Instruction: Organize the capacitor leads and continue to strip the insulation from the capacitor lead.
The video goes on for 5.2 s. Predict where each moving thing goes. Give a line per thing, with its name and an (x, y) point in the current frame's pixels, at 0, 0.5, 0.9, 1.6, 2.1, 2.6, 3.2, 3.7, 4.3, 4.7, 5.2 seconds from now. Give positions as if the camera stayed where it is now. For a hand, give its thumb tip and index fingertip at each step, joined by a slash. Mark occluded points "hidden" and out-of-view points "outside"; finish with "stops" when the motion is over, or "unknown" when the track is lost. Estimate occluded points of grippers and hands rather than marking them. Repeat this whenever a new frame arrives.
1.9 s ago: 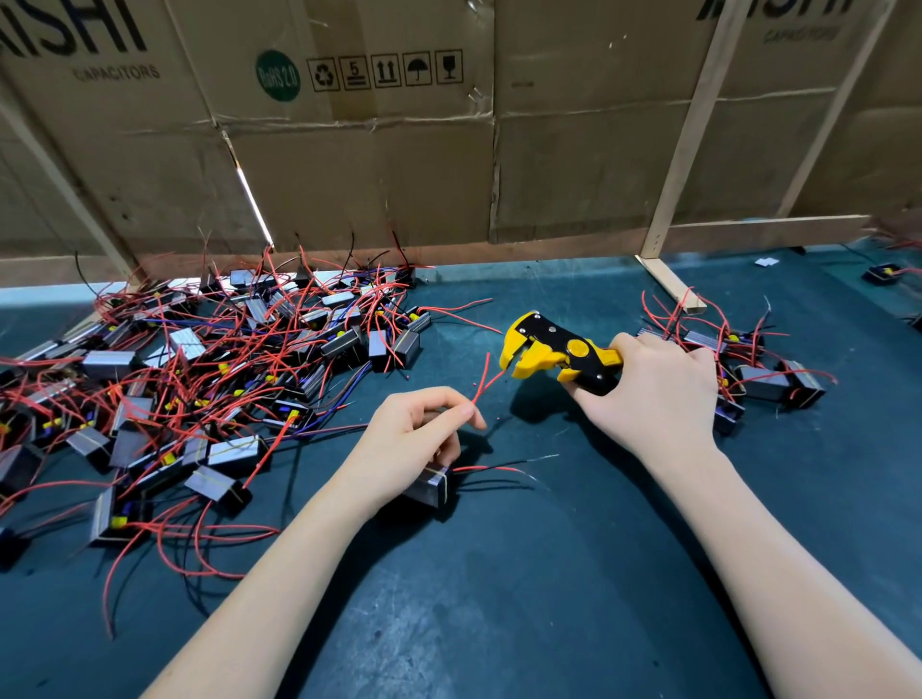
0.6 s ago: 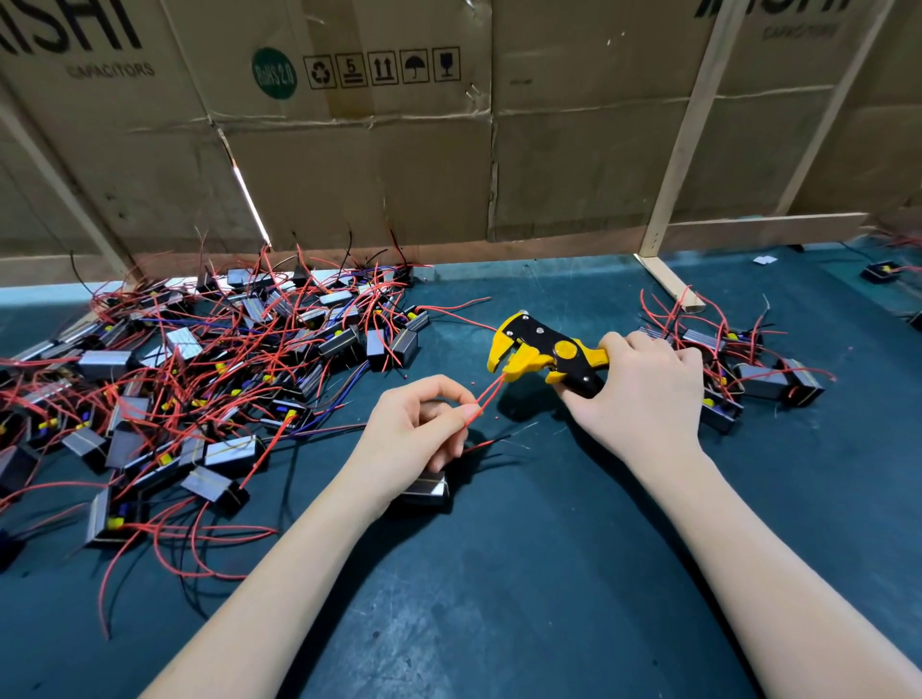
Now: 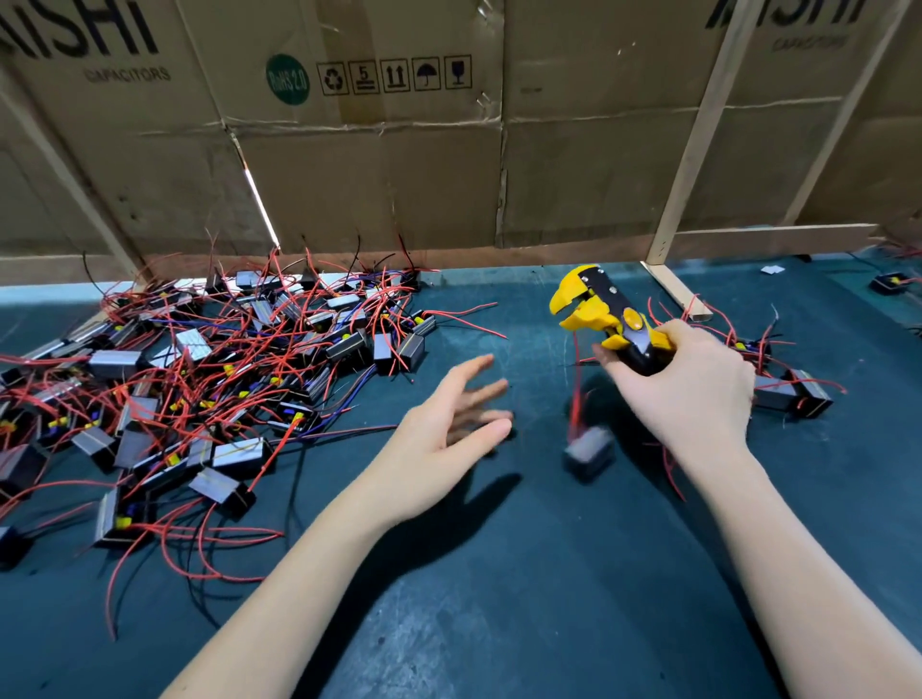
yellow and black wire stripper: (619, 320) (577, 398) (622, 349) (636, 324) (616, 330) (602, 339) (585, 352) (578, 354) (574, 358) (565, 366) (567, 368)
black capacitor with wire leads: (412, 350) (412, 350) (416, 355) (474, 459) (471, 469) (477, 483) (445, 488) (443, 486) hidden hidden hidden
left hand: (501, 428)/(503, 376) (420, 390)/(406, 341) (431, 395)/(414, 348) (494, 445)/(488, 443) (459, 420)/(470, 377) (500, 435)/(487, 442) (484, 406)/(483, 438) stops
right hand: (602, 341)/(647, 364) (572, 452)/(610, 446) (598, 374)/(659, 395) (600, 331)/(617, 372) (585, 344)/(623, 375) (583, 360)/(628, 379) (577, 374)/(628, 378) (574, 375)/(629, 365) (583, 383)/(632, 374) (569, 390)/(618, 379) (569, 392)/(620, 396)

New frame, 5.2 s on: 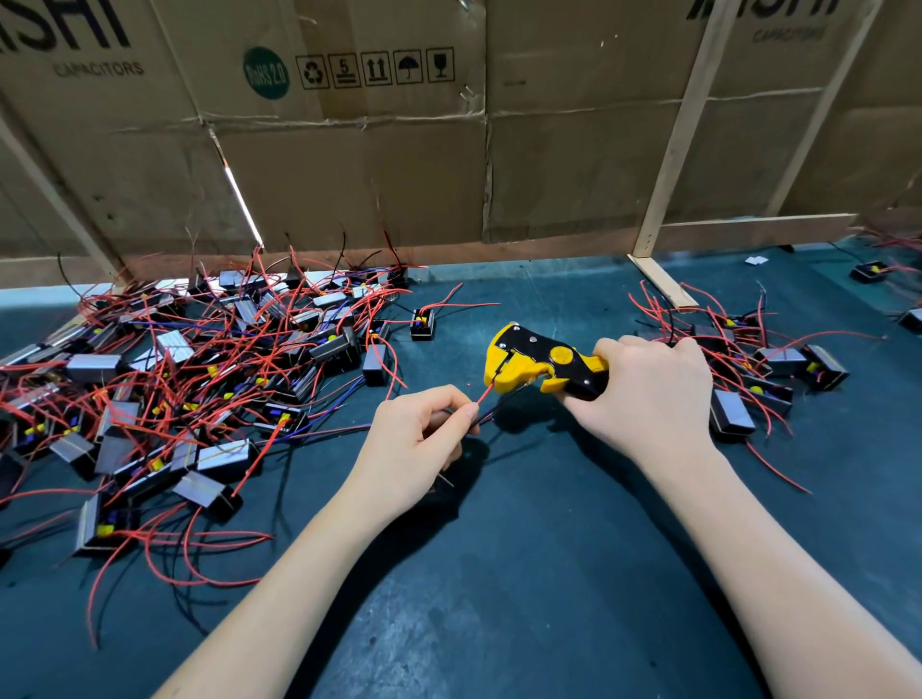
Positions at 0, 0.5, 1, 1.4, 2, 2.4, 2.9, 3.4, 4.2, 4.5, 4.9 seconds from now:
yellow and black wire stripper: (555, 362) (569, 345) (570, 354) (560, 358) (556, 363) (555, 363) (557, 363) (557, 361) (551, 365) stops
left hand: (470, 407)/(469, 437) (466, 408)/(463, 438) (457, 397)/(449, 430) (454, 393)/(445, 426) (456, 397)/(442, 429) stops
right hand: (558, 386)/(608, 388) (566, 371)/(617, 371) (564, 377)/(609, 370) (555, 384)/(603, 375) (551, 388)/(600, 378) (553, 388)/(603, 388) (555, 390)/(604, 382) (556, 387)/(604, 374) (549, 391)/(602, 390) stops

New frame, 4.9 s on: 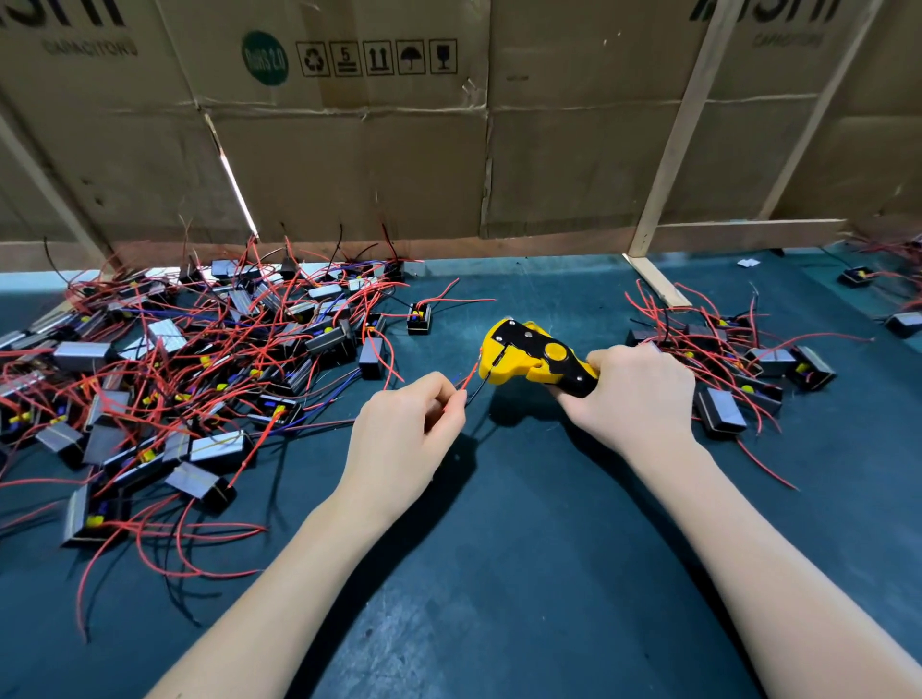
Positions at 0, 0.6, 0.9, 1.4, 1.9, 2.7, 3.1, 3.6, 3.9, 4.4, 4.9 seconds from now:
yellow and black wire stripper: (547, 357) (613, 310) (563, 352) (567, 366) (653, 295) (549, 347) (552, 350) (549, 362) (527, 374) (533, 370) (523, 376)
black capacitor with wire leads: hidden (452, 446) (559, 415) (562, 403) (657, 354) (657, 354) (657, 354) hidden hidden hidden hidden
black capacitor with wire leads: hidden hidden hidden hidden (334, 394) (448, 437) (475, 441) (473, 443) (470, 447) (459, 433) (469, 444)
shiny capacitor with red and blue leads: (372, 356) (372, 356) (372, 356) (372, 356) (400, 354) (434, 372) stops
left hand: (459, 393)/(443, 421) (493, 440)/(471, 410) (421, 390)/(415, 344) (297, 389)/(278, 377) (363, 403)/(352, 352) (459, 404)/(414, 415) (481, 429)/(476, 422) (469, 421)/(474, 427) (466, 418)/(468, 428) (450, 409)/(457, 418) (458, 417)/(462, 428)
right hand: (548, 377)/(599, 389) (595, 329)/(638, 344) (544, 384)/(584, 380) (558, 393)/(602, 381) (618, 304)/(636, 331) (517, 360)/(542, 398) (536, 369)/(584, 381) (550, 387)/(603, 370) (536, 400)/(587, 375) (541, 392)/(588, 370) (544, 401)/(586, 379)

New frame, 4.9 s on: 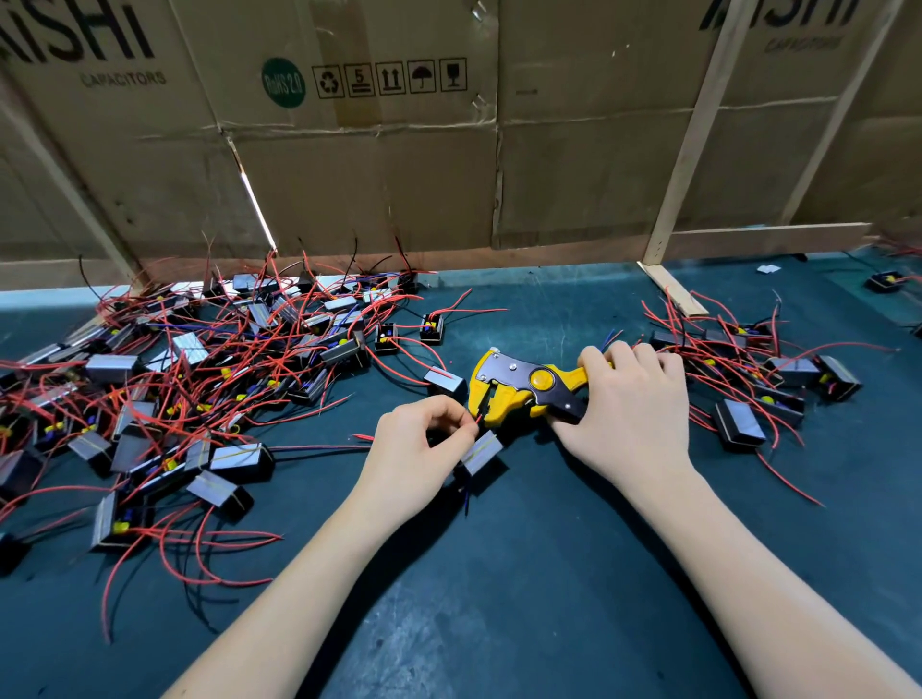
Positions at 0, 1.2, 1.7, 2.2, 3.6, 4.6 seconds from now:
left hand: (469, 428)/(473, 438) (476, 436)/(478, 445) (469, 431)/(473, 442) (471, 432)/(474, 440) (476, 425)/(471, 440) (497, 429)/(477, 431)

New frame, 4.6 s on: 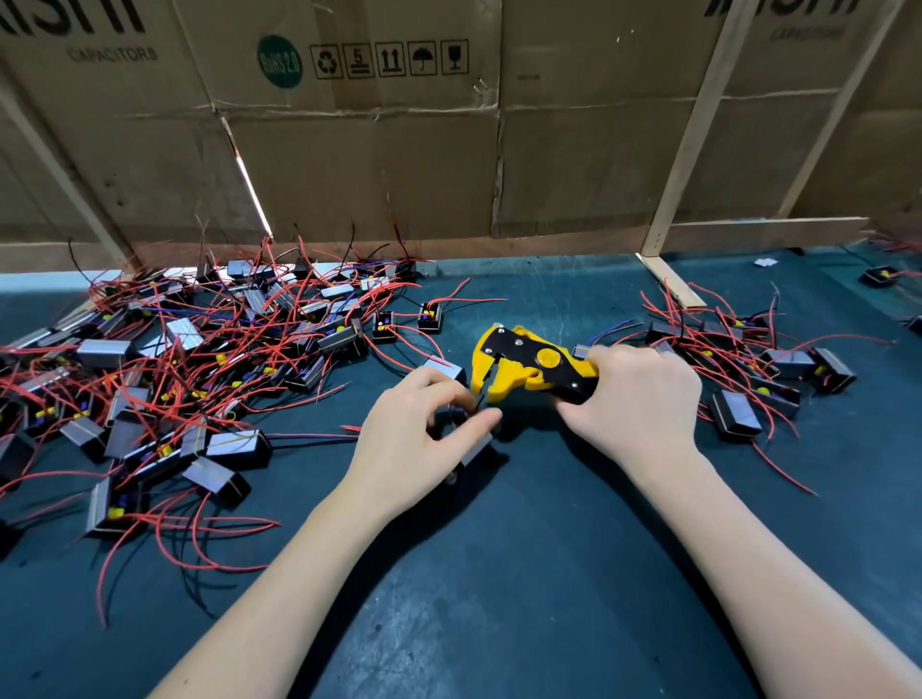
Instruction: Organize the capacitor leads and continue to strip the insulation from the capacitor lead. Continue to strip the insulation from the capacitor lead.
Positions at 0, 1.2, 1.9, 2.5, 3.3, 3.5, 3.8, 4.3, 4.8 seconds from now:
yellow and black wire stripper: (540, 365) (607, 339) (551, 368) (523, 383) (647, 300) (599, 326) (560, 343) (572, 347) (546, 357)
black capacitor with wire leads: (473, 447) hidden (525, 426) (610, 356) stops
black capacitor with long red leads: hidden hidden (447, 447) (449, 425) (441, 418) (447, 437) (446, 441) (447, 451) (448, 467)
left hand: (498, 417)/(477, 419) (356, 375)/(332, 329) (459, 431)/(485, 435) (466, 432)/(468, 397) (471, 415)/(469, 408) (462, 405)/(465, 407) (456, 388)/(457, 388) (468, 392)/(474, 408) (472, 400)/(477, 425)
right hand: (556, 391)/(594, 384) (608, 366)/(648, 355) (562, 402)/(572, 382) (510, 422)/(542, 403) (614, 327)/(653, 335) (550, 347)/(575, 370) (527, 368)/(542, 388) (558, 367)/(607, 373) (552, 383)/(603, 375)

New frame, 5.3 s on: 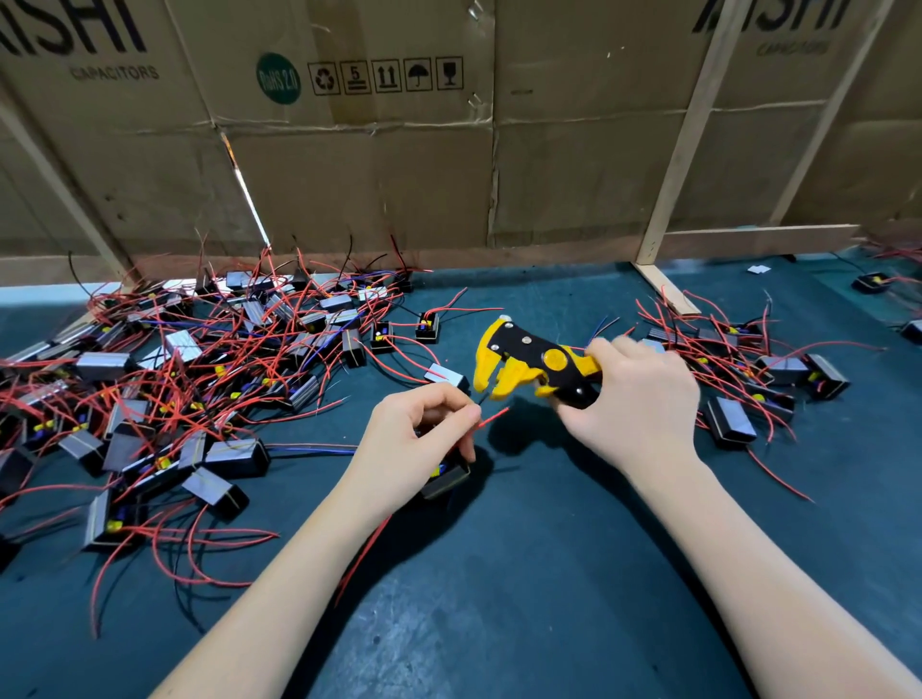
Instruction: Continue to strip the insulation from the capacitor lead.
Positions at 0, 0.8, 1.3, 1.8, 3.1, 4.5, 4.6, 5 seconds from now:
yellow and black wire stripper: (545, 365) (543, 373) (564, 352) (540, 385) (618, 335) (609, 338) stops
black capacitor with long red leads: (445, 476) (440, 477) (450, 450) (526, 429) (734, 364) stops
black capacitor with red and blue leads: hidden hidden hidden hidden hidden hidden (301, 350) (333, 324)
left hand: (476, 415)/(476, 434) (471, 415)/(470, 430) (452, 389)/(455, 399) (470, 395)/(469, 380) (316, 381)/(298, 349) (302, 396)/(289, 347) (298, 394)/(285, 336) (358, 345)/(325, 285)
right hand: (550, 390)/(598, 381) (549, 400)/(595, 397) (539, 372)/(581, 393) (512, 420)/(516, 428) (584, 329)/(570, 367) (576, 350)/(558, 376) stops

